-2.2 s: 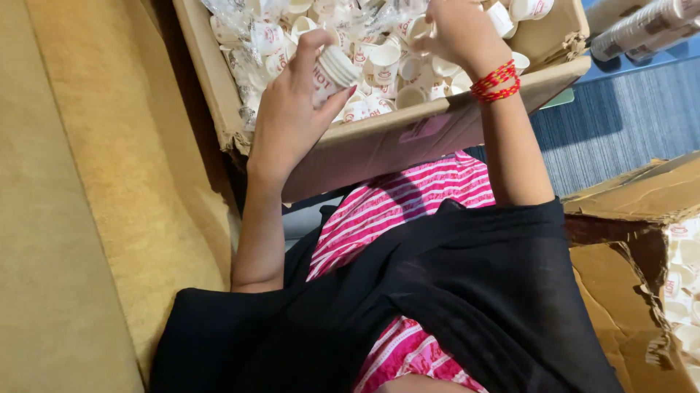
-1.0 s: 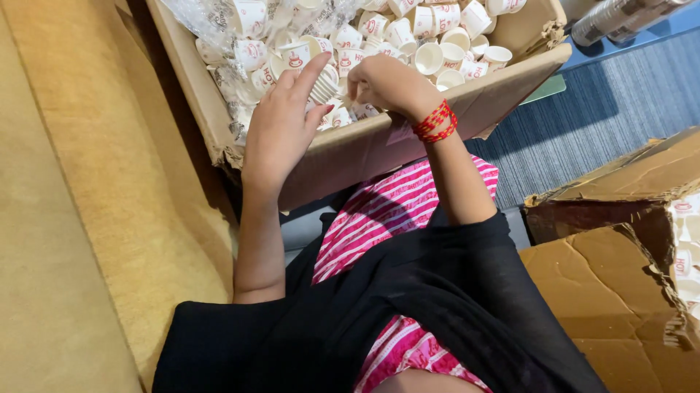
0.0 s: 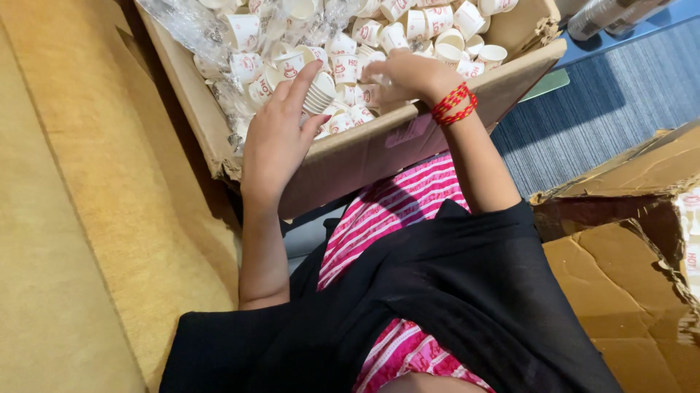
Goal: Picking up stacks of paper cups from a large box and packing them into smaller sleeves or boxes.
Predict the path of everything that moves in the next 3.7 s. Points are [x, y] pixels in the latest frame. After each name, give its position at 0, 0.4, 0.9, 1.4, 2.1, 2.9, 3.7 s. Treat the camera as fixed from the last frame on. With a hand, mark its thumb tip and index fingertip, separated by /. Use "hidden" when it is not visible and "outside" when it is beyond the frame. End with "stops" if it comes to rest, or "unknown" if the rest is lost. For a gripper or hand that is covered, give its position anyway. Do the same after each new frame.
tall stack of white paper cups: [316, 94] [312, 89] [306, 87] [314, 98] [316, 95] [312, 84] [302, 88]
white paper cup with red print: hidden [357, 32] [315, 61] hidden hidden hidden hidden
left hand: [326, 117]/[314, 61] [321, 117]/[306, 46] [323, 110]/[285, 37] [319, 120]/[316, 65] [325, 121]/[299, 47] [322, 117]/[287, 43] [317, 114]/[272, 46]
right hand: [375, 98]/[367, 73] [354, 55]/[360, 38] [326, 74]/[331, 75] [425, 60]/[421, 40] [339, 64]/[343, 60] [367, 76]/[362, 49] [334, 67]/[331, 59]

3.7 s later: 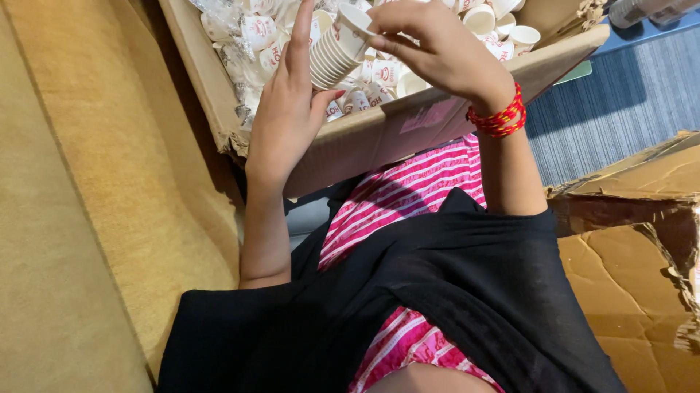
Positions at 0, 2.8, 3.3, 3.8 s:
tall stack of white paper cups: [331, 57] [322, 36] [320, 35] [314, 37]
left hand: [343, 88]/[305, 4] [319, 76]/outside [318, 76]/outside [315, 77]/outside
right hand: [370, 37]/[367, 27] [371, 26]/[377, 13] unknown

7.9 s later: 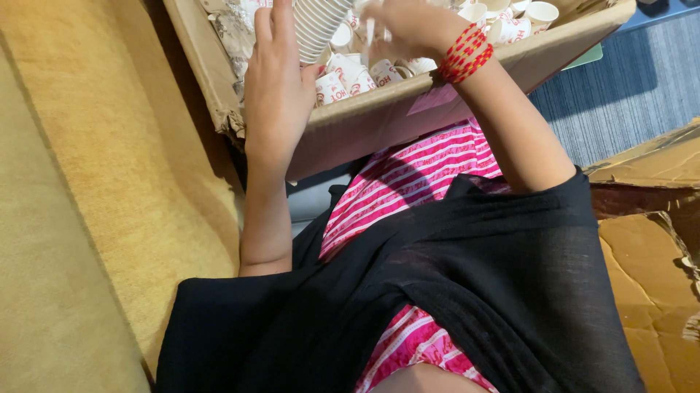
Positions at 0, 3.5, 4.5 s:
tall stack of white paper cups: [317, 24] [350, 11] [531, 69]
left hand: [317, 65]/outside [296, 64]/outside [486, 199]/[452, 122]

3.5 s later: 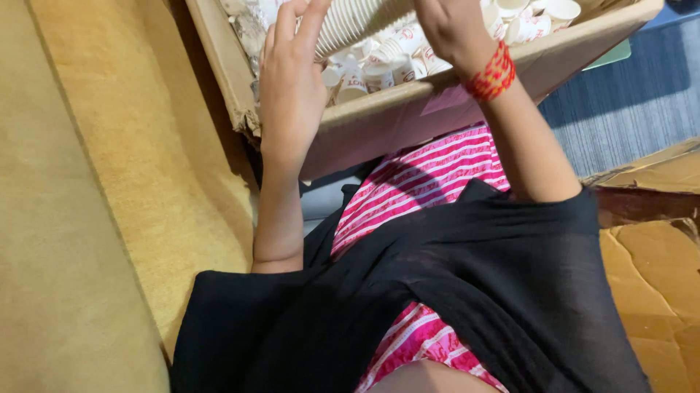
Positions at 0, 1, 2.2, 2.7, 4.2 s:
tall stack of white paper cups: [361, 16] [540, 72] [558, 84] [530, 145] [438, 73]
clear plastic sleeve: hidden hidden hidden [493, 84] [481, 22]
left hand: [309, 68]/outside [495, 202]/[461, 125] outside/[271, 2] [464, 111]/[474, 97] [427, 79]/[410, 15]

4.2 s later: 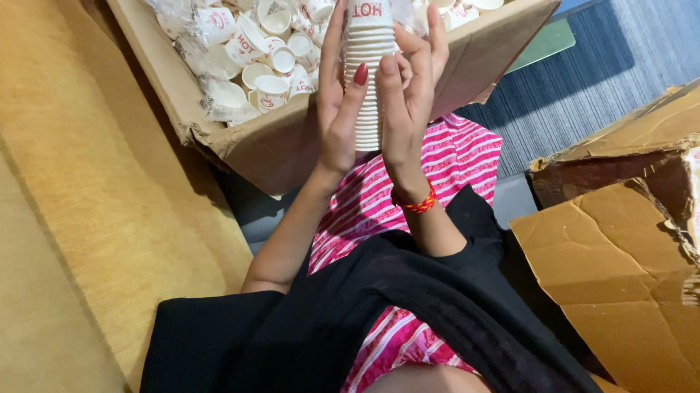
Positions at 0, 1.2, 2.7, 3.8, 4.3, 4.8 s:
tall stack of white paper cups: [369, 66] [394, 73] [420, 100] [418, 162] [409, 171] [451, 232]
clear plastic sleeve: [396, 13] [392, 12] [415, 94] [420, 168] [409, 173] [453, 240]
left hand: [359, 72]/[331, 17] [353, 75]/[346, 38] [464, 220]/[468, 214] [436, 188]/[416, 170] [423, 184]/[430, 131] [421, 173]/[417, 167]
right hand: [392, 63]/[390, 30] [378, 129]/[415, 54] [463, 96]/[501, 100] [456, 160]/[450, 157] [422, 164]/[427, 162] [458, 123]/[433, 154]

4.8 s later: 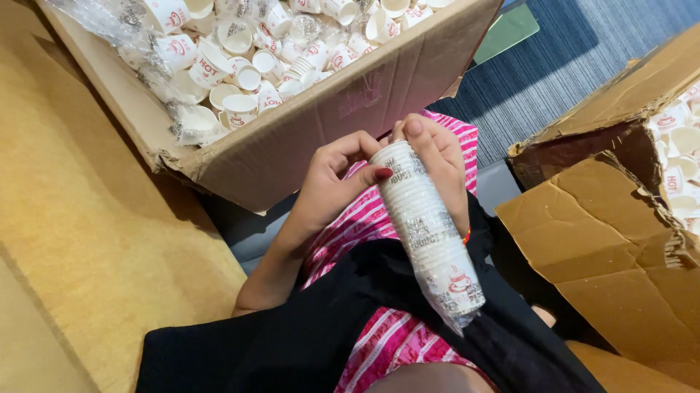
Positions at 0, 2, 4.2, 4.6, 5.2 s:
short stack of white paper cups: hidden hidden [189, 54] [207, 62] [256, 85]
left hand: [389, 173]/[385, 167] [273, 85]/[254, 67] [188, 58]/[157, 36] [221, 70]/[179, 27] [287, 108]/[239, 24]

